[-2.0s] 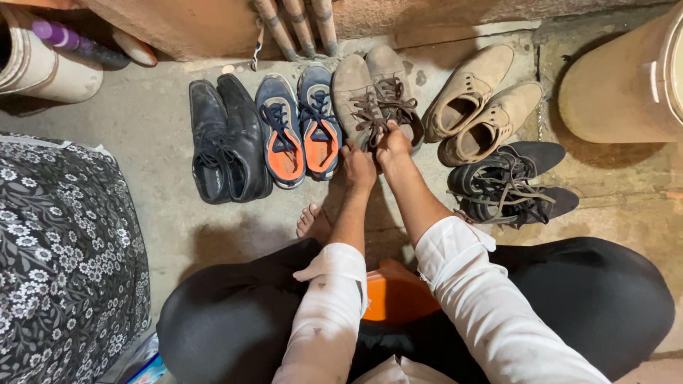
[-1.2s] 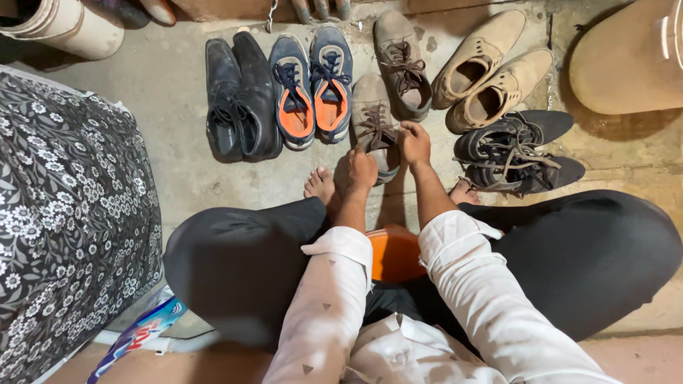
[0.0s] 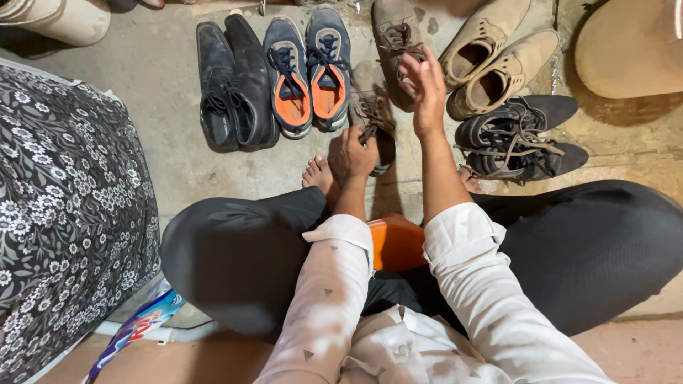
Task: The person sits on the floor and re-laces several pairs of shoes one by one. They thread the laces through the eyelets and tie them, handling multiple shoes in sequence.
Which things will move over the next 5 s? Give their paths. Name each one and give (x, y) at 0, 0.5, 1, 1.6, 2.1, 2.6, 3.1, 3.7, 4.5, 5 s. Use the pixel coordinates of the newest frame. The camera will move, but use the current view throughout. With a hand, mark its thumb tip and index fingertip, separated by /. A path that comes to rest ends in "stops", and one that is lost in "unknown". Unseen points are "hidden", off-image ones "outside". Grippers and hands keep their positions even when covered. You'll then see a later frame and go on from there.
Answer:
left hand: (367, 136)/(361, 123) (371, 119)/(369, 118) (320, 89)/(318, 91) (365, 143)/(360, 141) (365, 141)/(361, 140) (365, 142)/(360, 140) (366, 143)/(361, 141) (373, 133)/(370, 125) (368, 127)/(366, 114) (384, 104)/(379, 111)
right hand: (423, 72)/(419, 61) (394, 121)/(389, 116) (380, 115)/(381, 114) (379, 113)/(380, 114) (400, 95)/(401, 95) (424, 80)/(424, 77) (432, 83)/(434, 80) (392, 109)/(389, 114) stops

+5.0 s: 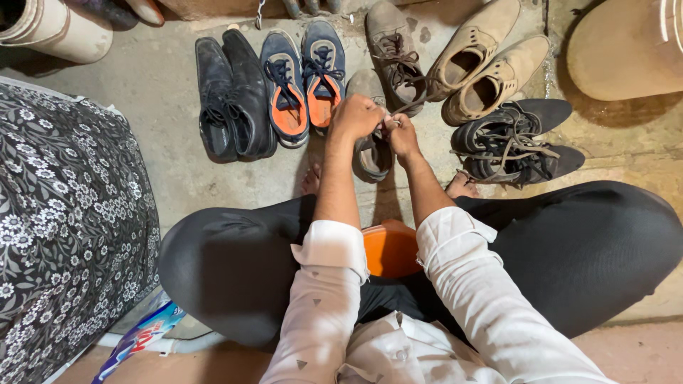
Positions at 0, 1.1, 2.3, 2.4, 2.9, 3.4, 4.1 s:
left hand: (381, 110)/(376, 117) (350, 89)/(347, 83) (371, 133)/(370, 127) (370, 132)/(369, 128) (365, 133)/(365, 120) (374, 130)/(373, 124) (376, 120)/(375, 114)
right hand: (387, 117)/(387, 120) (423, 114)/(421, 116) (379, 130)/(379, 127) (382, 129)/(382, 127) (382, 133)/(380, 120) (385, 132)/(382, 132) (377, 116)/(380, 125)

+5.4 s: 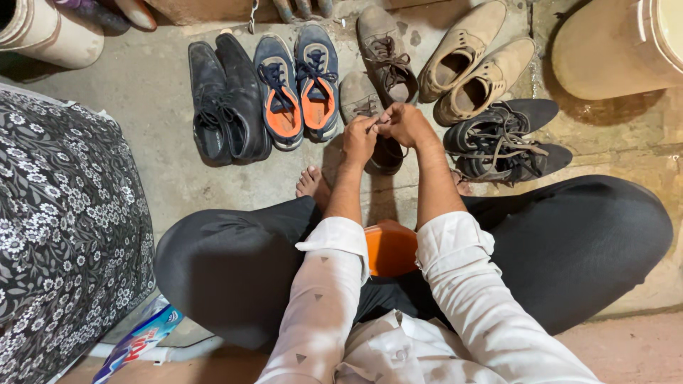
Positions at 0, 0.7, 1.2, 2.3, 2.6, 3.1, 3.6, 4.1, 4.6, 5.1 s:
left hand: (375, 126)/(375, 117) (380, 109)/(376, 112) (261, 66)/(235, 70) (367, 130)/(360, 134) (379, 135)/(375, 127) (378, 132)/(375, 131) (377, 136)/(374, 121) (378, 134)/(374, 132) (352, 119)/(339, 107) (378, 133)/(376, 131)
right hand: (380, 129)/(387, 123) (431, 95)/(436, 90) (411, 115)/(412, 115) (386, 130)/(389, 130) (384, 132)/(388, 129) (385, 134)/(388, 131) stops

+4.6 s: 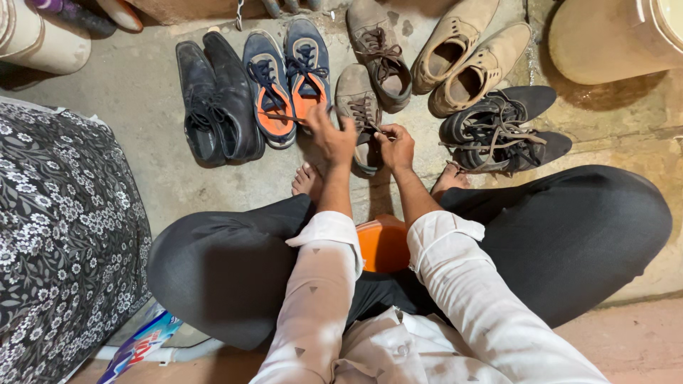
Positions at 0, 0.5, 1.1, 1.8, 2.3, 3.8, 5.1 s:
left hand: (342, 117)/(328, 105) (370, 129)/(368, 128) (354, 123)/(349, 123) (373, 134)/(370, 127) (363, 125)/(353, 129) (354, 132)/(350, 132) (355, 131)/(351, 133)
right hand: (378, 133)/(382, 129) (377, 134)/(380, 130) (376, 134)/(381, 130) (378, 133)/(381, 130) (379, 133)/(383, 130) (358, 135)/(357, 128) (378, 119)/(380, 118)

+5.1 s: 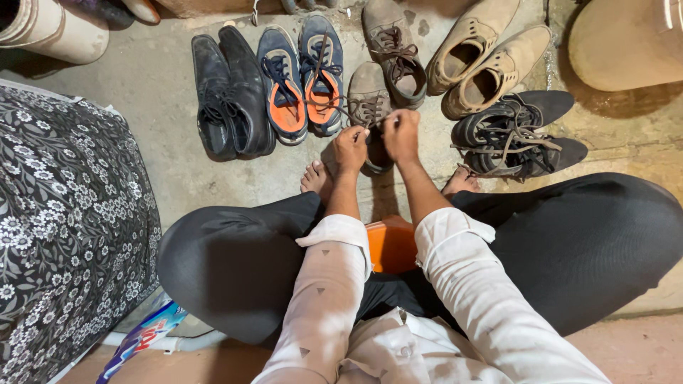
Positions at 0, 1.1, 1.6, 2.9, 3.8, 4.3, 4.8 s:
left hand: (367, 130)/(363, 132) (368, 130)/(363, 130) (368, 130)/(363, 130) (369, 132)/(366, 126) (384, 131)/(379, 124) (379, 125)/(378, 123) (373, 128)/(367, 113)
right hand: (390, 119)/(393, 118) (372, 132)/(373, 126) (403, 114)/(407, 112) (427, 119)/(437, 119) (389, 130)/(391, 128) stops

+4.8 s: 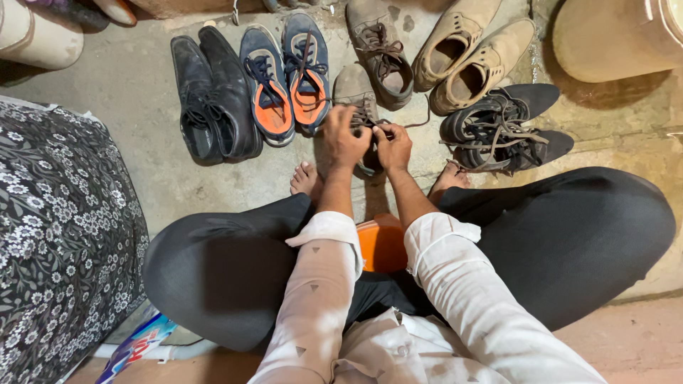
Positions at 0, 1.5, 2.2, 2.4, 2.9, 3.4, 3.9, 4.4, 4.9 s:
left hand: (361, 128)/(353, 113) (370, 129)/(367, 124) (342, 112)/(329, 99) (371, 129)/(366, 122) (355, 117)/(350, 117) (320, 93)/(317, 94) (352, 29)/(346, 22) unknown
right hand: (377, 128)/(380, 127) (375, 130)/(379, 126) (376, 129)/(379, 127) (376, 129)/(379, 127) (374, 130)/(379, 129) (383, 131)/(387, 134) (369, 130)/(373, 131) (370, 128)/(372, 124) (365, 136)/(369, 121)

